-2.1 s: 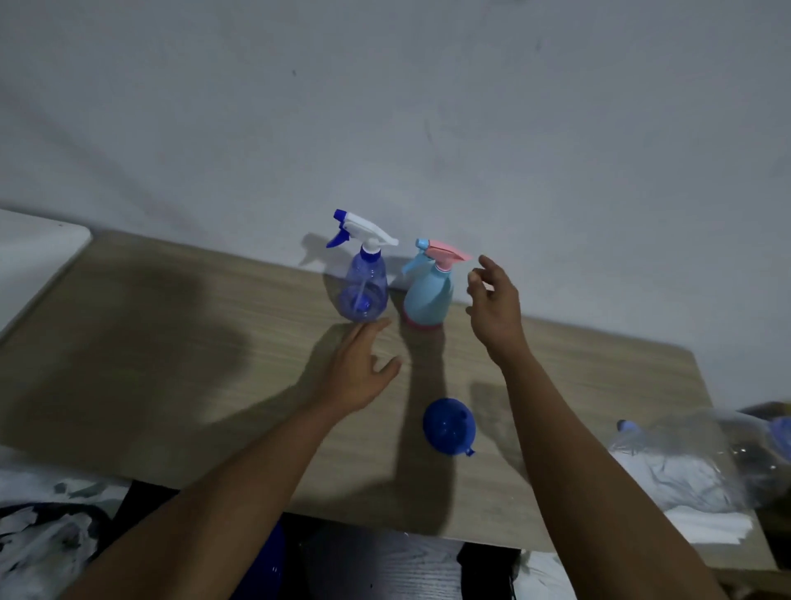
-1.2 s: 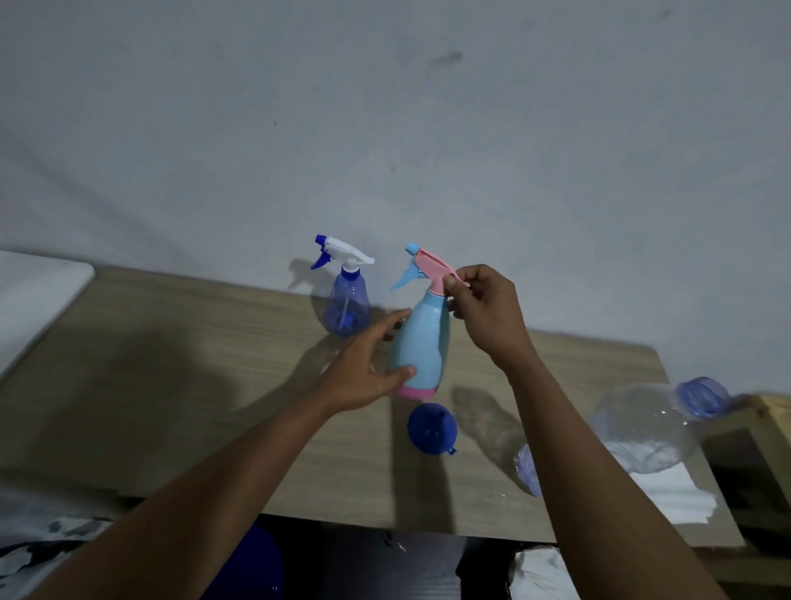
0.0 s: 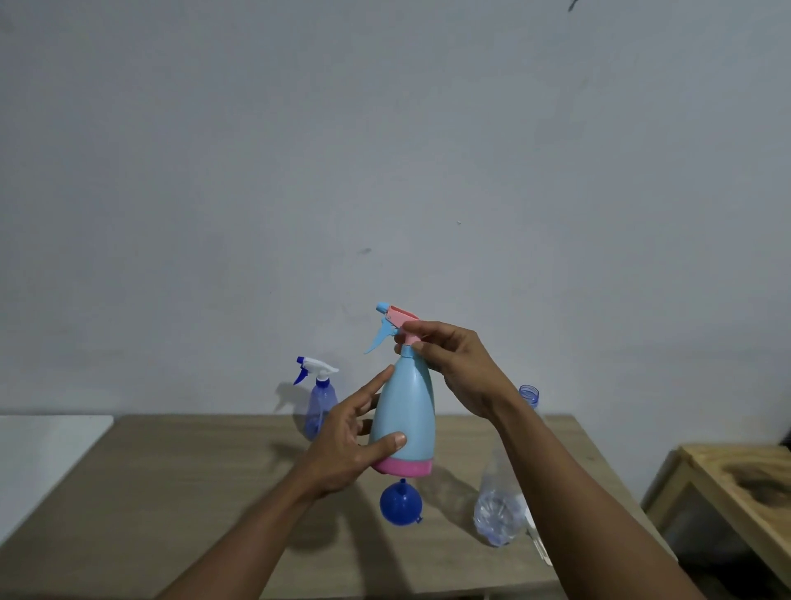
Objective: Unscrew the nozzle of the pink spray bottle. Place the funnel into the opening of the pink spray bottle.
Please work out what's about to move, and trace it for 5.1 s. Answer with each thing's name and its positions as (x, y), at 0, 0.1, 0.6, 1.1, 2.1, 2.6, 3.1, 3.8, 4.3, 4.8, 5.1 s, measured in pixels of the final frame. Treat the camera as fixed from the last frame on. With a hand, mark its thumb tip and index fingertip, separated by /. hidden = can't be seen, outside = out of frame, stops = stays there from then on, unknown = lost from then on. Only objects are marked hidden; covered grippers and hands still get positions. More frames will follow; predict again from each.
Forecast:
light blue spray bottle with pink base: (404, 418) (407, 416) (403, 406) (399, 403) (374, 439) (350, 496) (348, 513) stops
pink and blue spray nozzle: (400, 322) (404, 318) (401, 310) (395, 306) (448, 282) (433, 455) (437, 478) stops
blue funnel: (400, 504) (400, 504) (400, 504) (400, 504) (400, 504) (400, 504) (400, 504) (393, 500) (390, 466) (372, 433) (363, 451)
left hand: (411, 435)/(392, 369) (414, 433)/(394, 366) (413, 421)/(391, 358) (407, 419)/(386, 357) (380, 464)/(365, 403) (358, 527)/(342, 469) (352, 544)/(337, 492) (353, 539)/(333, 488) (350, 538)/(333, 491) (345, 539)/(333, 498) (345, 534)/(328, 498)
right hand: (414, 342)/(403, 328) (412, 343)/(406, 327) (417, 337)/(405, 319) (410, 331)/(400, 315) (446, 305)/(465, 280) (445, 466)/(446, 447) (445, 487)/(447, 479) (410, 518)/(408, 526) (405, 476)/(401, 480) (400, 437)/(394, 437) (391, 455)/(381, 455)

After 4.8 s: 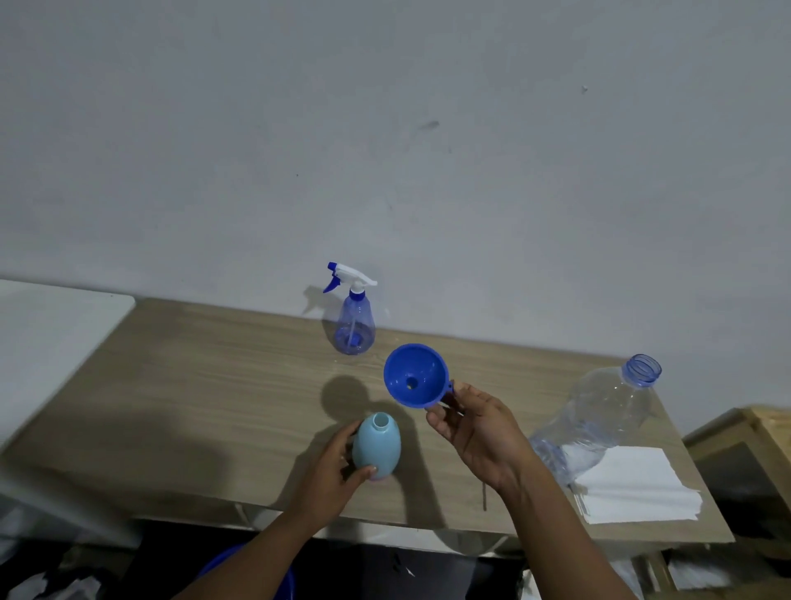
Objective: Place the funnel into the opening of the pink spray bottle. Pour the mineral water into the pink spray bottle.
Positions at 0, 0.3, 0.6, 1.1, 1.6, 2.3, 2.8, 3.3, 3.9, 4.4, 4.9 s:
light blue spray bottle with pink base: (377, 447) (376, 448) (377, 448) (378, 452) (378, 453) (382, 457) (384, 466) (380, 471) stops
blue funnel: (415, 376) (401, 394) (397, 388) (387, 404) (384, 409) stops
clear mineral water bottle: (592, 421) (592, 421) (592, 421) (592, 421) (592, 421) (592, 421) (582, 428) (523, 476) (546, 462) (553, 456) (527, 461)
left hand: (372, 473)/(361, 428) (372, 468)/(356, 426) (368, 469)/(358, 426) (369, 469)/(360, 424) (362, 467)/(364, 436) (391, 457)/(351, 392) (399, 444)/(371, 391) stops
right hand: (450, 387)/(443, 388) (435, 404)/(424, 404) (429, 407)/(414, 408) (421, 418)/(406, 421) (420, 418)/(412, 421) (558, 465)/(614, 469) (550, 421)/(628, 377) (479, 477)/(478, 368) (479, 466)/(453, 372) (483, 465)/(457, 372) (495, 473)/(482, 377)

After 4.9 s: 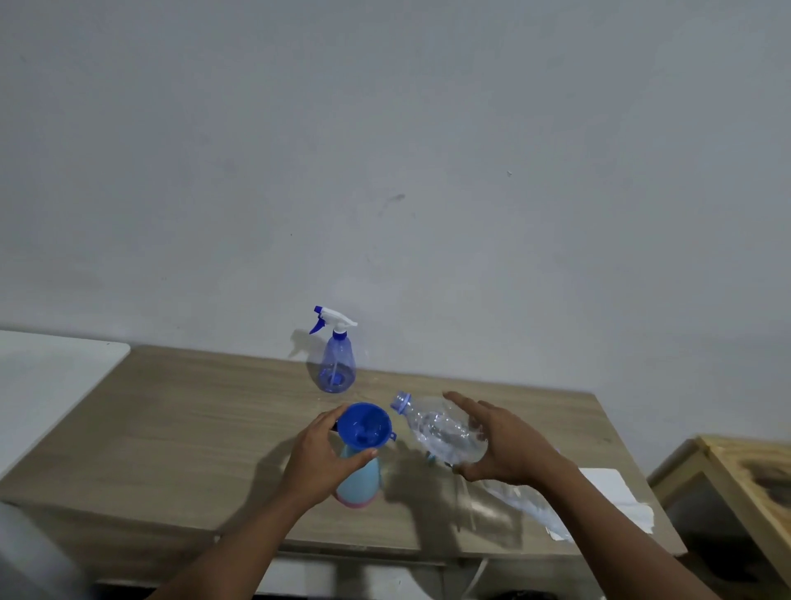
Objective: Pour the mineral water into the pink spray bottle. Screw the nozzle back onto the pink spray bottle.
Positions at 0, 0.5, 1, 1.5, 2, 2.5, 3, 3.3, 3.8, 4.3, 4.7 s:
light blue spray bottle with pink base: (357, 478) (360, 479) (360, 478) (360, 478) (359, 478) (362, 474) (345, 465) (346, 464) (345, 462) (346, 444) (361, 421)
pink and blue spray nozzle: (447, 445) (447, 445) (447, 445) (447, 445) (447, 445) (447, 445) (447, 445) (447, 445) (443, 440) (438, 418) (441, 331)
blue funnel: (365, 426) (365, 426) (365, 426) (365, 426) (364, 429) (425, 419) (402, 483) (398, 493) stops
clear mineral water bottle: (484, 460) (528, 435) stops
left hand: (377, 455)/(356, 409) (376, 457)/(359, 414) (373, 458)/(359, 417) (371, 455)/(358, 412) (370, 459)/(349, 406) (370, 473)/(353, 435) (355, 462)/(342, 435) (350, 463)/(341, 433) (347, 487)/(335, 435) (360, 466)/(339, 413) (369, 431)/(348, 384)
right hand: (457, 470)/(443, 390) (505, 433)/(552, 385) (515, 458)/(565, 449) (414, 428)/(408, 434) (400, 438)/(387, 440) (453, 442)/(444, 443) (414, 504)/(409, 499) (414, 509)/(412, 513) (432, 458)/(457, 444) (442, 425)/(442, 417) (453, 339)/(449, 329)

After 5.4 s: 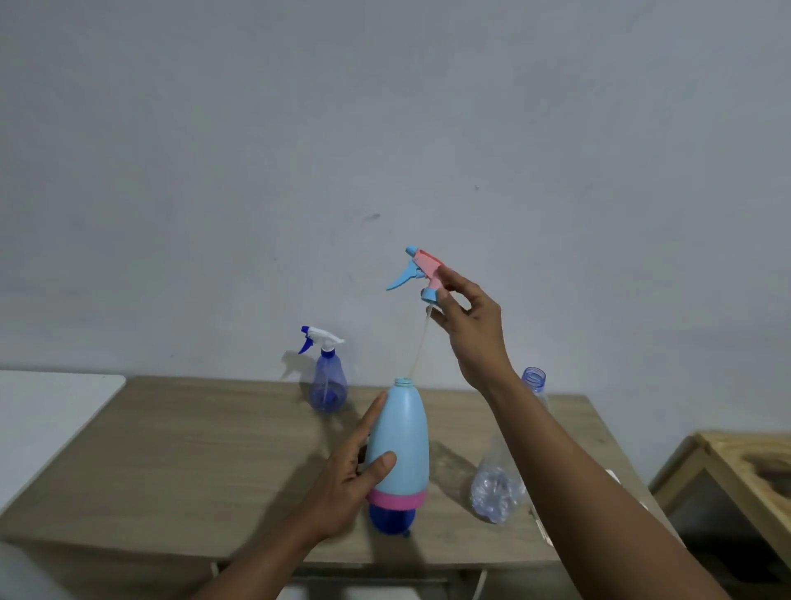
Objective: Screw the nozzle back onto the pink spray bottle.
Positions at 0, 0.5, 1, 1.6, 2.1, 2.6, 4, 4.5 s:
light blue spray bottle with pink base: (399, 447) (407, 426) (403, 427) (400, 423) (397, 417) (397, 420) (401, 407) (398, 409)
pink and blue spray nozzle: (426, 267) (405, 318) (413, 317) (414, 311) (413, 305) (416, 309) (417, 299) (410, 303)
left hand: (397, 453)/(384, 397) (402, 426)/(393, 373) (396, 422)/(391, 371) (394, 417)/(392, 365) (390, 410)/(389, 360) (390, 409)/(391, 361) (399, 398)/(404, 348) (396, 401)/(399, 350)
right hand: (440, 289)/(436, 272) (424, 344)/(415, 321) (424, 349)/(412, 331) (422, 347)/(415, 326) (419, 337)/(413, 320) (425, 348)/(419, 333) (419, 335)/(415, 312) (418, 332)/(411, 313)

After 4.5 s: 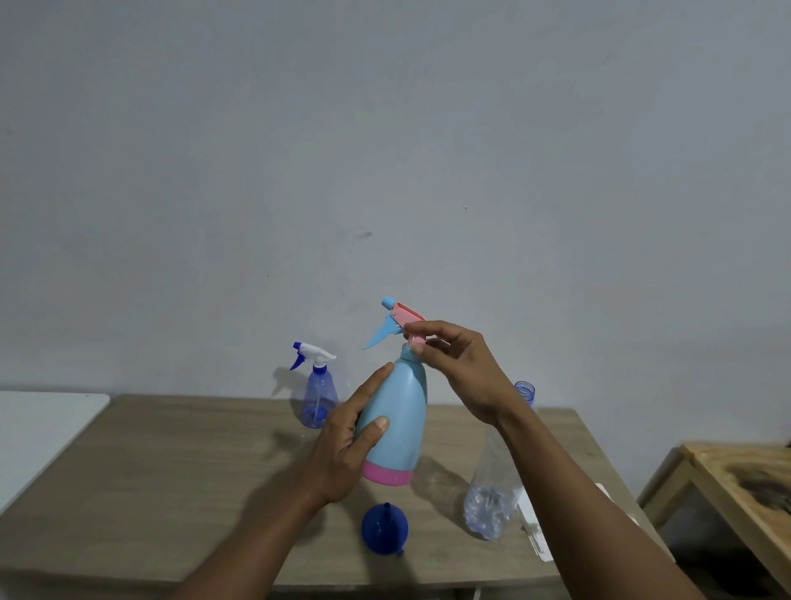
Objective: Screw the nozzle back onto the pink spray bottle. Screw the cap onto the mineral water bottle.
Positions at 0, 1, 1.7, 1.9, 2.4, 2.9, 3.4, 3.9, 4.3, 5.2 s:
light blue spray bottle with pink base: (393, 423) (393, 421) (390, 417) (400, 428) (444, 565) (445, 584) (384, 404) (361, 398) stops
pink and blue spray nozzle: (405, 319) (406, 316) (408, 322) (428, 329) (405, 459) (433, 468) (380, 360) (357, 356) stops
left hand: (391, 415)/(394, 365) (389, 412)/(390, 363) (387, 416)/(372, 372) (392, 419)/(385, 386) (311, 506)/(286, 486) (308, 517)/(279, 492) (305, 510)/(280, 499) (305, 512)/(280, 497) (306, 510)/(280, 499) (358, 538)/(334, 506)
right hand: (411, 347)/(405, 329) (410, 345)/(406, 323) (407, 344)/(429, 335) (404, 337)/(406, 319) (392, 448)/(386, 473) (424, 459)/(427, 479) (378, 365)/(380, 365) (362, 365)/(358, 358) (375, 381)/(388, 360) (495, 554)/(489, 540)

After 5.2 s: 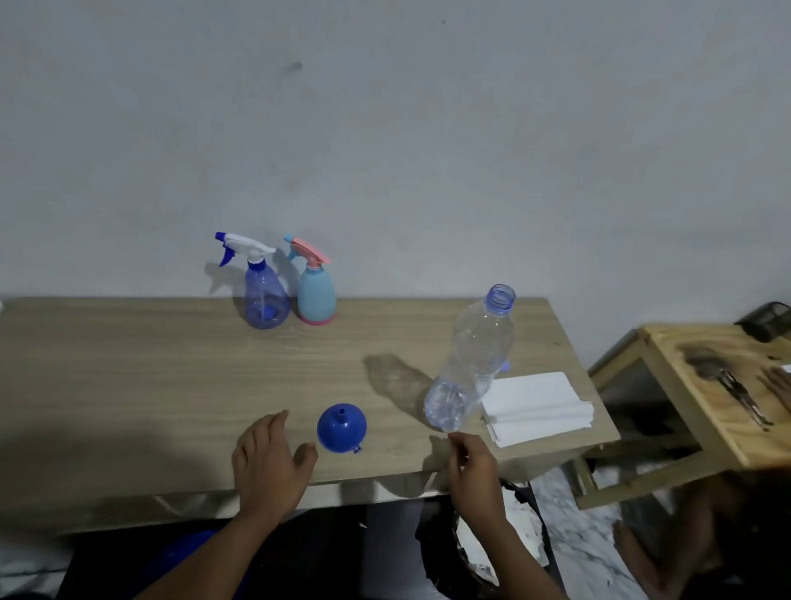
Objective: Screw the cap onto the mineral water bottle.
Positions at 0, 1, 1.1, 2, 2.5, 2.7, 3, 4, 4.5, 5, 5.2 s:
clear mineral water bottle: (471, 359) (491, 358) (489, 360) (507, 370) (506, 369) (504, 371) (521, 370) (521, 372) (538, 371) (486, 363) (482, 362)
small blue bottle cap: (504, 366) (508, 340) (516, 309) (524, 300) (528, 299) (525, 297) (524, 300) (530, 298) (537, 300) (498, 302) (502, 301)
left hand: (311, 445)/(286, 414) (496, 373)/(470, 327) (498, 374)/(456, 326) (478, 367)/(473, 326) (477, 365)/(471, 325) (479, 365)/(464, 325) (505, 363)/(487, 315) (501, 357)/(489, 314) (497, 370)/(468, 324) (367, 435)/(319, 415) (361, 434)/(320, 407)
right hand: (453, 451)/(448, 437) (502, 343)/(496, 338) (510, 313)/(504, 304) (522, 298)/(509, 292) (521, 303)/(504, 293) (514, 309)/(505, 288) (525, 298)/(499, 287) (518, 311)/(510, 292) (544, 333)/(533, 293) (470, 421)/(487, 367) (456, 417)/(481, 373)

